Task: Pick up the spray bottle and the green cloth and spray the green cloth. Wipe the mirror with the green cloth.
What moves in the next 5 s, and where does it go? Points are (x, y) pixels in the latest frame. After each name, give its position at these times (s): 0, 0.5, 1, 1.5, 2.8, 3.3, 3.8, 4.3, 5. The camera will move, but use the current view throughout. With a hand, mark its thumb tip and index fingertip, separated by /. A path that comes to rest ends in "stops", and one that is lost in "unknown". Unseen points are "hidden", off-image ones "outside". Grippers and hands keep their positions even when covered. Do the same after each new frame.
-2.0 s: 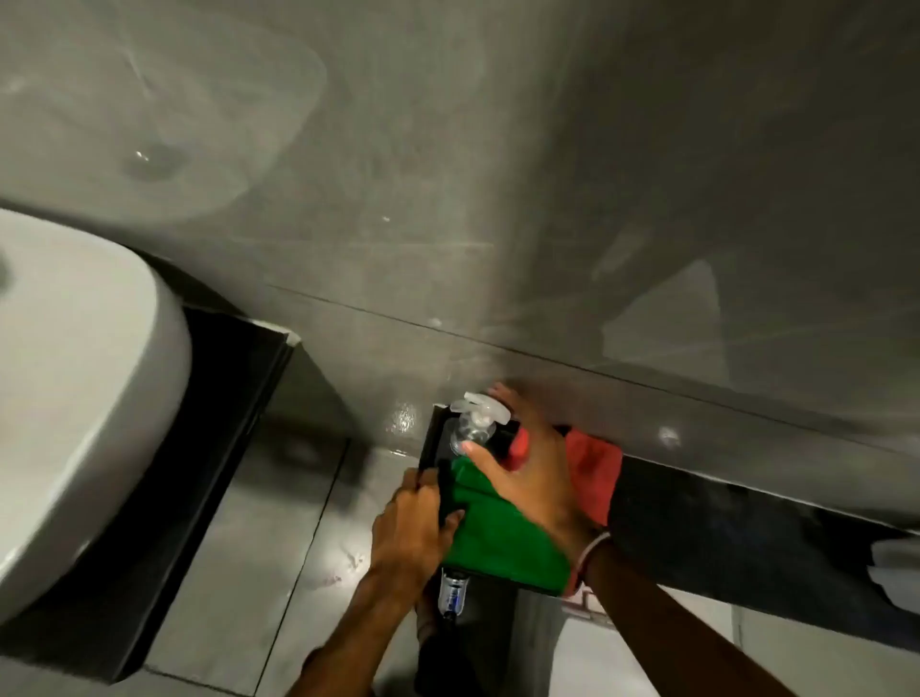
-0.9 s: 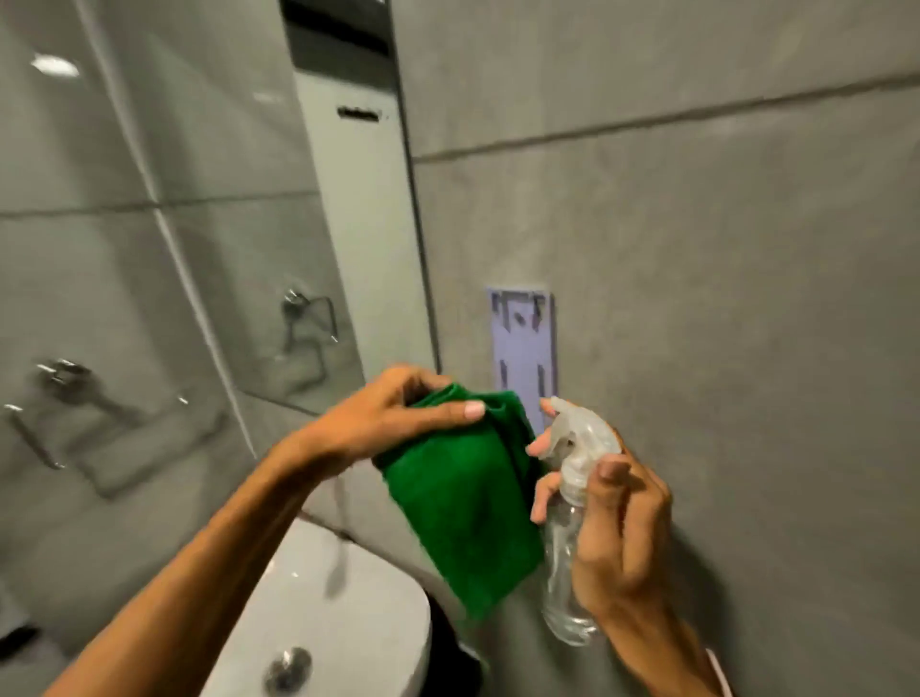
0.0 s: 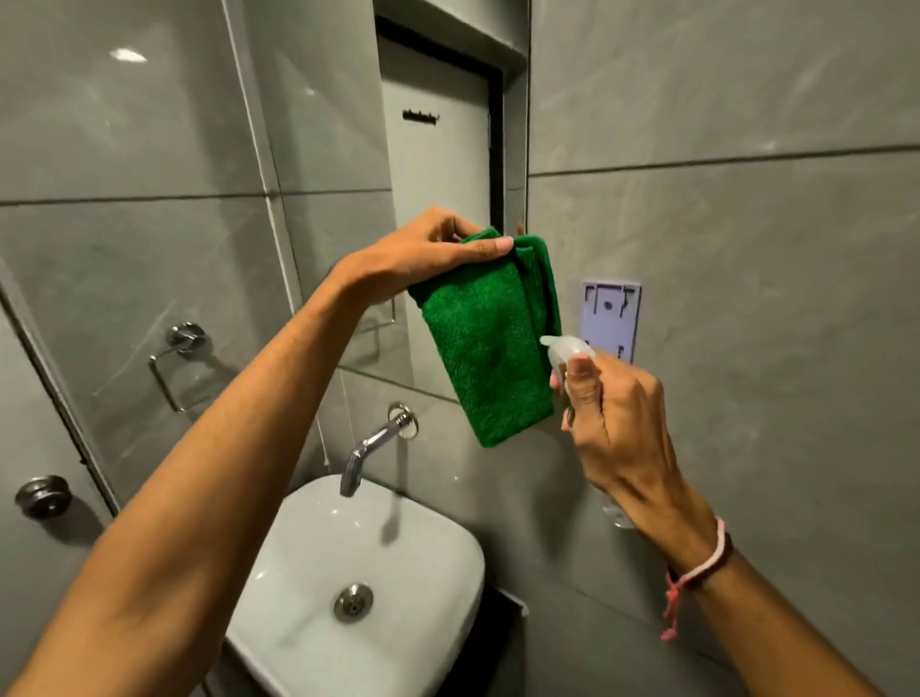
clear spray bottle: (586, 417) (694, 693) outside stops
green cloth: (492, 338) (562, 479) (579, 600) (568, 537) outside (283, 117) outside (327, 321) outside
left hand: (508, 242)/(508, 271) (582, 406)/(567, 436) (602, 544)/(579, 564) (594, 490)/(595, 494) outside (282, 94)/(258, 92) outside (329, 311)/(310, 310) outside
right hand: (587, 345)/(544, 369) (679, 588)/(660, 580) outside (588, 548)/(584, 519) outside outside outside (533, 77)/outside (557, 36)/outside

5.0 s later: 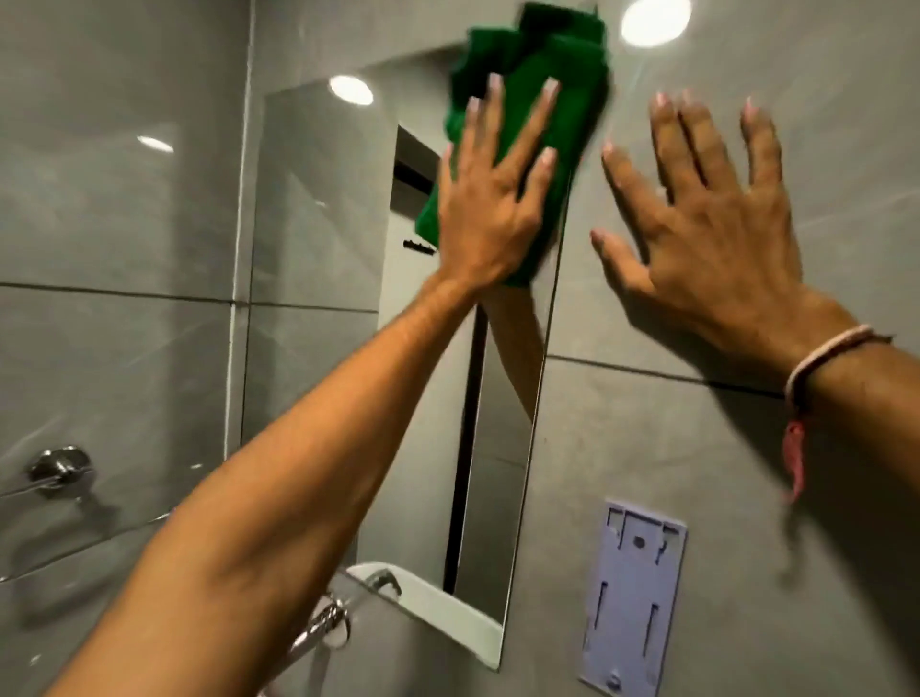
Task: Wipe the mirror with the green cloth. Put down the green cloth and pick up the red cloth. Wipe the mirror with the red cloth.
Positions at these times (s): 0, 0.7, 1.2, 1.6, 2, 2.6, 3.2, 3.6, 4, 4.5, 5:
green cloth: (520, 137) (487, 407) outside outside outside outside outside outside outside hidden hidden
red cloth: outside outside outside outside outside outside outside outside outside outside (525, 104)
left hand: (542, 156)/(525, 102) (526, 385)/(465, 358) (783, 100)/outside (807, 257)/(713, 157) outside/(893, 680) outside outside outside outside (460, 655)/(539, 602) (579, 52)/outside
right hand: (602, 226)/(623, 128) (616, 212)/(654, 108) outside outside outside outside outside outside outside (542, 657)/(539, 540) (611, 164)/(652, 60)

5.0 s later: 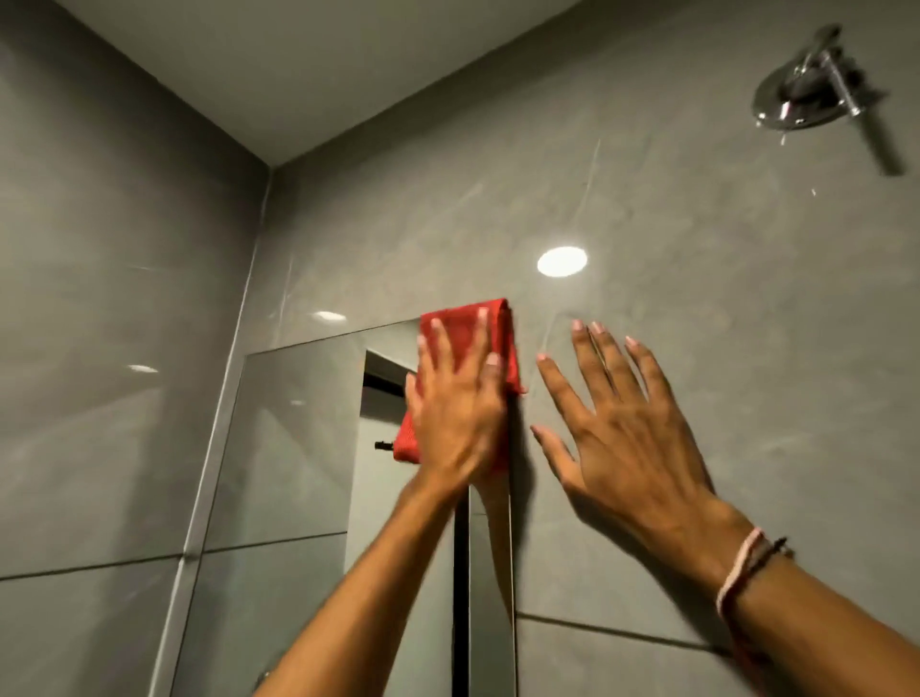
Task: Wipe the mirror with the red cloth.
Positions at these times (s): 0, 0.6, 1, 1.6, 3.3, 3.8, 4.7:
red cloth: (463, 371) (264, 416) (393, 408) (264, 477) outside (558, 292) outside
left hand: (495, 346)/(478, 304) (264, 407)/(250, 386) (407, 389)/(383, 346) (260, 481)/(242, 458) outside (557, 319)/(536, 241) outside
right hand: (538, 424)/(552, 345) (538, 409)/(538, 337) (479, 419)/(479, 353) (530, 461)/(526, 378) (519, 480)/(534, 413) (593, 414)/(612, 355) outside

